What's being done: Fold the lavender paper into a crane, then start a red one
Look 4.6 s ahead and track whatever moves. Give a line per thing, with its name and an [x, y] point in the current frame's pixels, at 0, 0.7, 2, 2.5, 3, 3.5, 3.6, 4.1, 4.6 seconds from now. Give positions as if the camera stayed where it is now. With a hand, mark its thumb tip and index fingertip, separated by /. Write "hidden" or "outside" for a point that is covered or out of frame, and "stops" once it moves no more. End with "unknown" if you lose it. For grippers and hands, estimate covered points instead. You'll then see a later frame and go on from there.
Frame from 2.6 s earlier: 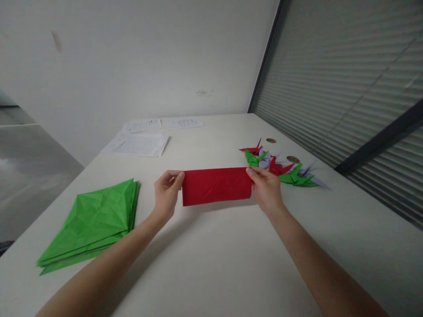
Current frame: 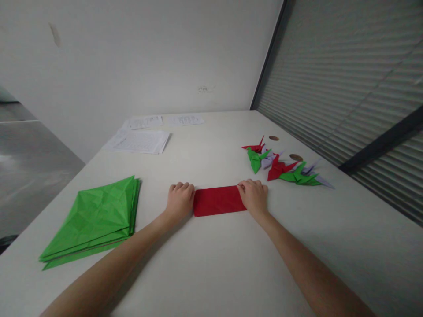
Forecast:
red paper sheet: [220, 200] [220, 200] [222, 199] [229, 200] [229, 199] [228, 199] [227, 201] [224, 203] [227, 200]
left hand: [192, 192]/[193, 195] [195, 197]/[209, 196] [209, 204]/[216, 198] [227, 196]/[221, 199] [226, 202]/[228, 191] [228, 210]/[228, 190] stops
right hand: [239, 186]/[239, 188] [238, 186]/[237, 188] [238, 186]/[238, 187] [238, 186]/[238, 187] [238, 186]/[237, 186] [235, 182]/[231, 180] [226, 181]/[221, 174] [233, 180]/[223, 172] [230, 187]/[225, 178]

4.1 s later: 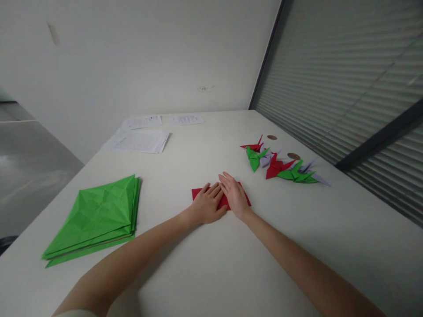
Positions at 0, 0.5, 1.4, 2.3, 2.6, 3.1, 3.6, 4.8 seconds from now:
red paper sheet: [223, 201] [226, 197] [231, 194] [220, 197] [220, 196] [220, 197] [222, 198] [223, 196]
left hand: [228, 208]/[228, 189] [228, 207]/[225, 187] [215, 208]/[217, 190] [217, 207]/[215, 187] unknown
right hand: [232, 178]/[222, 171] [229, 185]/[224, 176] [205, 192]/[200, 179] [222, 205]/[223, 185] [225, 203]/[226, 184] [229, 203]/[229, 184] [239, 204]/[241, 185] [234, 198]/[236, 183]

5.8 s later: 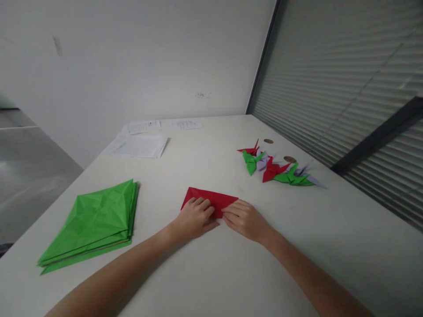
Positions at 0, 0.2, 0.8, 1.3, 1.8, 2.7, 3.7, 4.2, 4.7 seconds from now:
left hand: [218, 223]/[211, 214] [209, 207]/[209, 208] [201, 195]/[195, 183] [216, 224]/[220, 216] [217, 220]/[215, 217] [221, 245]/[226, 229] [220, 244]/[225, 231] [219, 242]/[225, 231] [218, 237]/[225, 230]

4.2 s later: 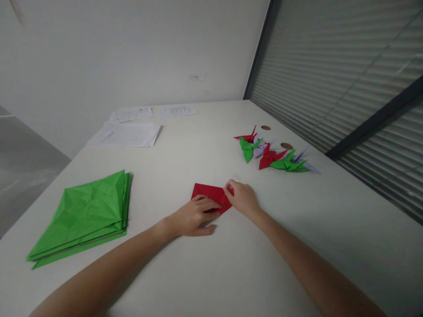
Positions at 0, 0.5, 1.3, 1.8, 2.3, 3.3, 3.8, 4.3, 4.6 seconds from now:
left hand: [216, 228]/[222, 218] [214, 224]/[221, 217] [216, 228]/[223, 218] [214, 225]/[225, 215] [211, 221]/[223, 215] [213, 224]/[224, 218] [220, 231]/[228, 214] stops

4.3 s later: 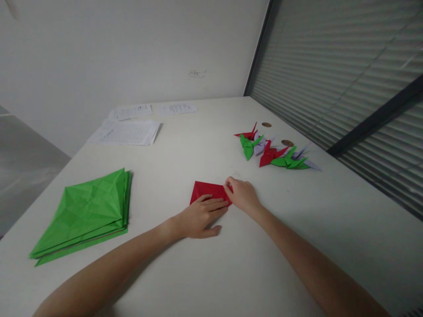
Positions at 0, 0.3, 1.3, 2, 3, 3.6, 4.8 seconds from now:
red paper sheet: [216, 192] [216, 192] [213, 188] [215, 189] hidden [225, 193] [211, 178]
right hand: [226, 185]/[227, 187] [227, 185]/[227, 187] [227, 185]/[227, 187] [226, 186]/[231, 184] [245, 194]/[241, 185] [249, 204]/[246, 191] [232, 183]/[231, 167]

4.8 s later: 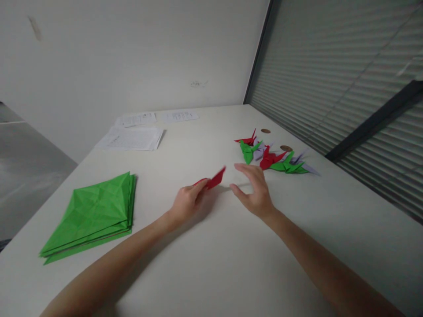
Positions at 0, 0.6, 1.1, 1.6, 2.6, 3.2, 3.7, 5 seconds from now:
red paper sheet: [211, 181] [220, 203] [216, 195] [218, 196] stops
left hand: [206, 190]/[209, 181] [208, 197]/[211, 192] [215, 210]/[214, 206] [212, 211]/[212, 209] [217, 229]/[223, 217] [209, 222]/[217, 223] [210, 222]/[217, 222] [212, 220]/[225, 219]
right hand: [231, 186]/[231, 170] [229, 197]/[225, 191] [224, 222]/[216, 206] [235, 208]/[222, 208] [227, 194]/[225, 194] [227, 192]/[228, 193] stops

